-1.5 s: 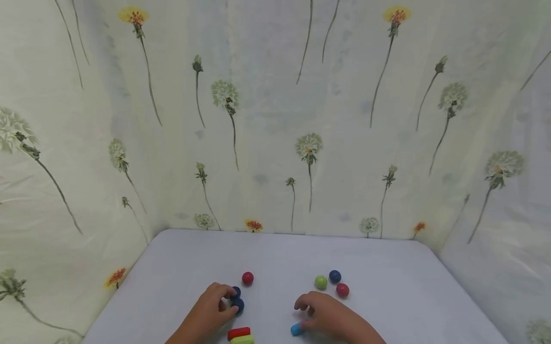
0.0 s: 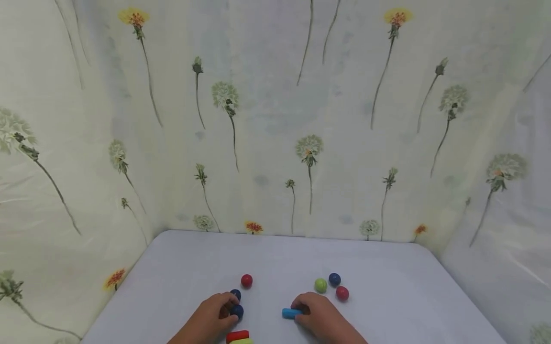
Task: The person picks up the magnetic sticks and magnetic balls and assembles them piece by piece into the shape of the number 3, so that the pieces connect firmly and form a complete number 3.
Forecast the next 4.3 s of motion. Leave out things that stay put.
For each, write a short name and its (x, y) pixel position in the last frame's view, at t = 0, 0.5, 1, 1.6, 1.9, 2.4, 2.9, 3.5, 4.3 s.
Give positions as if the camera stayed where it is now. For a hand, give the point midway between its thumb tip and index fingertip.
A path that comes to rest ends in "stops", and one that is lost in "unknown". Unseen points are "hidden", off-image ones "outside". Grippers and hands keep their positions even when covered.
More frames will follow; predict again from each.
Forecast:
dark blue magnetic ball: (237, 312) (238, 314) (243, 314) (254, 312) (260, 307) (270, 304) stops
left hand: (252, 308) (253, 312) (258, 313) (269, 309) (275, 304) (283, 298) (286, 296) stops
right hand: (303, 309) (301, 304) (301, 301) (301, 301) (301, 301) (301, 302) (301, 301) (301, 299) (337, 279)

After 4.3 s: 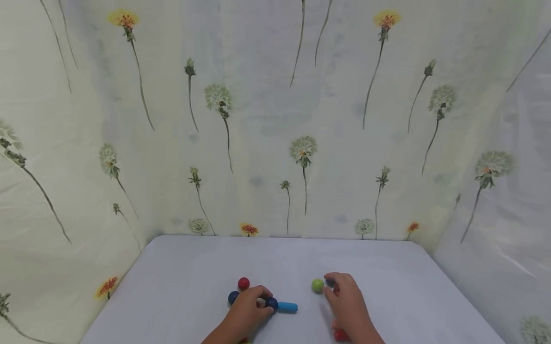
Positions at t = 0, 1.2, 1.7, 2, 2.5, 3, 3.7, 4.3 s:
red magnetic ball: hidden (340, 293) (339, 294) (335, 298) (321, 300) (307, 303) (303, 303) (303, 304)
right hand: (333, 278) (347, 288) (345, 290) (341, 293) (327, 295) (316, 298) (312, 300) (321, 295)

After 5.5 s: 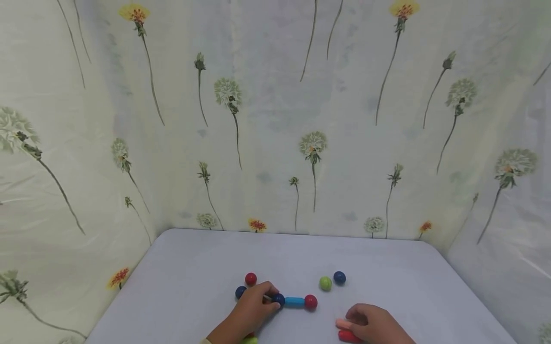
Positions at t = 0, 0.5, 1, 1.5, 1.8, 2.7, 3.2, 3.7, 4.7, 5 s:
peach magnetic stick: (345, 324) (347, 324) (346, 317) (337, 313) (331, 306) (319, 282) (315, 279) (308, 280) (309, 284) (309, 284)
right hand: (349, 317) (354, 319) (353, 314) (343, 309) (340, 302) (331, 282) (327, 277) (321, 279) stops

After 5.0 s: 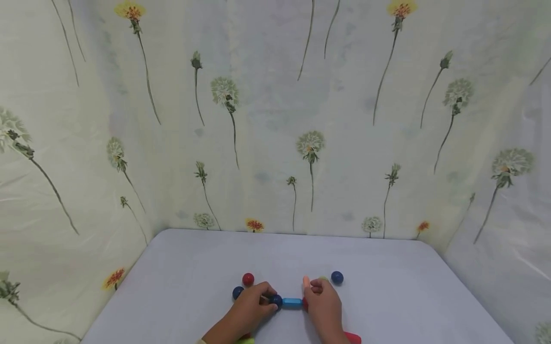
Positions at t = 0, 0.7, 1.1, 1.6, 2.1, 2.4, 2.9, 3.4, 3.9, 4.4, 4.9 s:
lime green magnetic ball: (323, 282) (323, 282) (322, 282) (322, 283) (320, 283) (320, 282) (320, 284) (319, 284) (316, 280) (309, 271) (304, 274)
left hand: (288, 297) (288, 297) (288, 297) (288, 297) (291, 292) (301, 294) (310, 300) stops
right hand: (319, 281) (334, 275) (334, 275) (331, 278) (330, 278) (329, 277) (330, 277) (329, 277) (326, 275) (321, 266) (315, 267)

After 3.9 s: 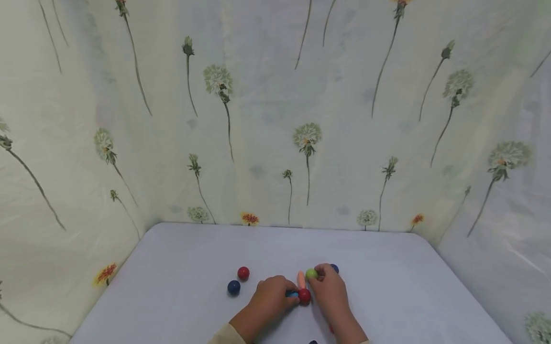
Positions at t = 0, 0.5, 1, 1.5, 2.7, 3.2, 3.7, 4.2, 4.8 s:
lime green magnetic ball: (312, 274) (305, 266) (300, 268) stops
red magnetic stick: (344, 331) (344, 331) (344, 331) (344, 331) (344, 331) (341, 328) (341, 328) (334, 316) (328, 287)
right hand: (322, 269) (317, 261) (311, 261) (313, 263) (341, 310) (346, 323) (347, 324) (343, 317) (338, 291)

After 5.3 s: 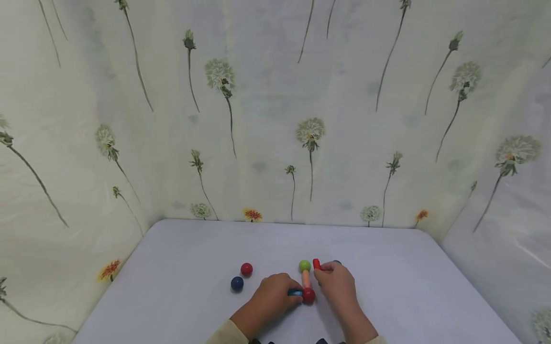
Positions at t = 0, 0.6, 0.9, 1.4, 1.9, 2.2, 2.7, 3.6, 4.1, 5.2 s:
red magnetic stick: (317, 266) (306, 252) (307, 247) (305, 248) (306, 249) stops
dark blue magnetic ball: (337, 263) (337, 263) (337, 263) (337, 263) (337, 263) (337, 263) (339, 264) (342, 265) (341, 265) (311, 236)
right hand: (328, 268) (319, 253) (318, 247) (316, 249) (316, 250) (317, 251) (330, 247) (348, 260) (348, 258) (320, 231)

